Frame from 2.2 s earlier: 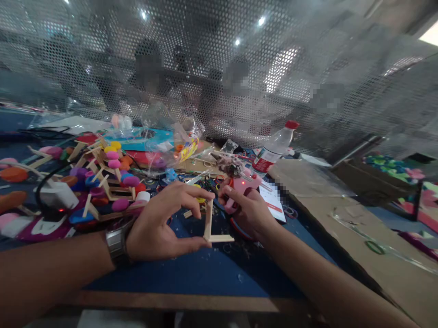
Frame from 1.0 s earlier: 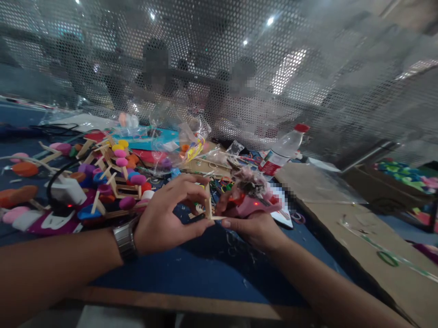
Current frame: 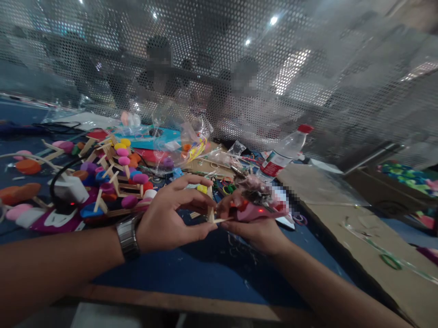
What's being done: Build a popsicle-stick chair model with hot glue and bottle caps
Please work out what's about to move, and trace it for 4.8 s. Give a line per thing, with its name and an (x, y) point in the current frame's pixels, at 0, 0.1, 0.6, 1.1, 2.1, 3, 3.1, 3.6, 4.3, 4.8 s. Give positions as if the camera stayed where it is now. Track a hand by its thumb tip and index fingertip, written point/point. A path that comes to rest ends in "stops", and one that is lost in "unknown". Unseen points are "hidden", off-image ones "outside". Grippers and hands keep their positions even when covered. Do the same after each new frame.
left hand: (214, 226)/(216, 210) (214, 225)/(218, 209) (213, 223)/(218, 211) (214, 224)/(218, 211) (217, 225)/(209, 201) (216, 223)/(204, 206) (216, 224)/(205, 207) (217, 222)/(204, 205) (218, 224)/(207, 203) (218, 226)/(207, 207)
right hand: (220, 222)/(223, 216) (220, 222)/(223, 216) (221, 222)/(223, 217) (220, 221)/(227, 215) (221, 223)/(224, 218) (220, 222)/(222, 216) (220, 222)/(221, 216) (222, 220)/(227, 208) (220, 219)/(223, 215) (221, 219)/(223, 217)

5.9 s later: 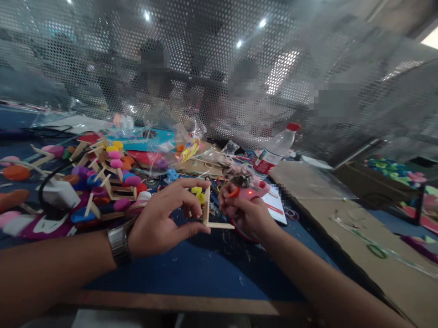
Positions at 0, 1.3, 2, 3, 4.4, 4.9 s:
L-shaped popsicle-stick piece: (208, 216) (205, 209) (205, 211) (209, 223) (210, 231) (207, 220)
pink hot glue gun: (246, 187) (244, 181) (250, 177) (246, 178) stops
left hand: (211, 227)/(199, 218) (208, 220)/(193, 211) (209, 224)/(194, 211) (211, 235)/(198, 224) (212, 248)/(200, 232) (202, 227)/(201, 227)
right hand: (225, 202)/(230, 195) (227, 182)/(233, 183) (225, 188)/(241, 187) (223, 189)/(234, 186) (224, 190)/(236, 190) (224, 190)/(236, 191)

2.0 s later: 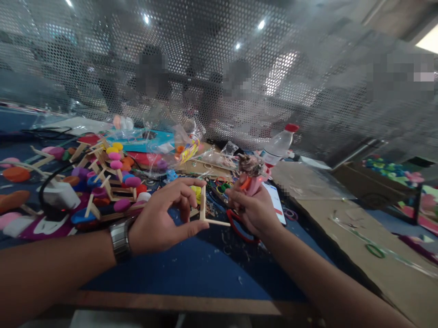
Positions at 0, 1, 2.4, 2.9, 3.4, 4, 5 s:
L-shaped popsicle-stick piece: (205, 211) (208, 223) (209, 231) (206, 220) (200, 217) (201, 213) (206, 217)
pink hot glue gun: (249, 178) (245, 178) (242, 178) (242, 179) (242, 180) (242, 180) (240, 188)
left hand: (208, 225)/(194, 212) (210, 235)/(197, 224) (211, 248)/(199, 232) (201, 227)/(201, 227) (197, 221)/(201, 218) (198, 222)/(196, 218) (208, 227)/(192, 221)
right hand: (225, 189)/(240, 188) (223, 189)/(233, 187) (223, 190)/(235, 190) (223, 190)/(236, 192) (222, 191)/(234, 194) (223, 191)/(237, 195) (231, 215)/(228, 202)

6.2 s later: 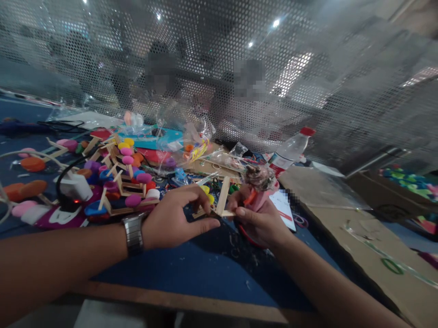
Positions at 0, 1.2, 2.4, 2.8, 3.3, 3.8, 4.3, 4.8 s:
L-shaped popsicle-stick piece: (222, 204) (215, 210) (216, 211) (215, 211) (214, 201) (209, 205) (215, 228) (206, 229)
pink hot glue gun: (259, 189) (251, 190) (251, 191) (251, 190) (251, 188) (249, 191) (254, 183) (252, 184)
left hand: (220, 223)/(205, 216) (223, 230)/(213, 178) (225, 227)/(217, 181) (224, 228)/(215, 178) (223, 225)/(208, 201) (213, 214)/(206, 213) (208, 233)/(208, 228) (204, 237)/(199, 232)
right hand: (235, 210)/(238, 206) (230, 212)/(231, 207) (229, 212)/(231, 209) (229, 211)/(231, 208) (225, 204)/(229, 202) (220, 209)/(224, 207) (229, 193)/(229, 196) (227, 194)/(227, 197)

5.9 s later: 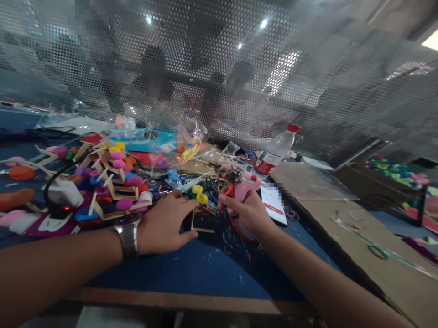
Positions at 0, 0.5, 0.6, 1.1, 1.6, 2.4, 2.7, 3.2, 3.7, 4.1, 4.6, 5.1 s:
L-shaped popsicle-stick piece: (194, 225) (200, 247) (199, 246) stops
pink hot glue gun: (239, 184) (238, 184) (238, 184) (242, 184) (248, 182) (241, 176) (243, 176) (243, 182) (259, 180) (274, 178) (253, 181) (229, 189)
green bottle cap: hidden hidden hidden hidden hidden (188, 190) (185, 189) (179, 187) (177, 185) (173, 179) (181, 188) (189, 188)
left hand: (195, 232)/(199, 210) (202, 259)/(207, 239) (205, 260)/(211, 234) (184, 209)/(188, 212) (192, 204)/(193, 207) (191, 180)/(188, 196) (191, 176)/(186, 192) (199, 188)/(185, 191) (194, 184)/(186, 183) (192, 182)/(178, 172) (198, 190)/(182, 183) (198, 195)/(194, 182)
right hand: (217, 196)/(221, 199) (216, 196)/(219, 198) (216, 196)/(219, 197) (225, 188)/(236, 206) (224, 189)/(237, 197) (220, 179)/(226, 180) (223, 181)/(227, 182) (225, 191)/(227, 191) unknown

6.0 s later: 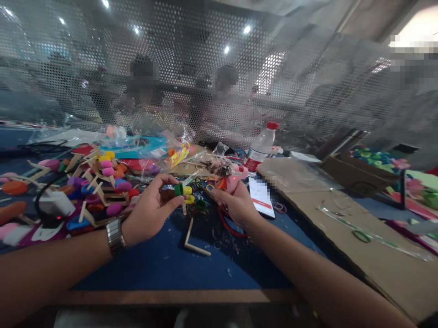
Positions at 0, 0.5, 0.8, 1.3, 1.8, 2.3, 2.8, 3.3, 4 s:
pink hot glue gun: (228, 177) (227, 180) (216, 185) (230, 182) (222, 183) (222, 185) stops
green bottle cap: (179, 190) (182, 191) (181, 191) (186, 201) (183, 193) stops
left hand: (184, 196)/(177, 183) (187, 200)/(182, 185) (186, 199)/(181, 186) (189, 209)/(188, 194) (187, 200)/(185, 186) (188, 201)/(184, 185) (188, 205)/(185, 188) stops
right hand: (210, 187)/(220, 192) (205, 192)/(213, 193) (201, 199)/(204, 195) (212, 186)/(215, 193) (206, 191)/(214, 200) (206, 197)/(217, 200) (210, 200)/(217, 197) stops

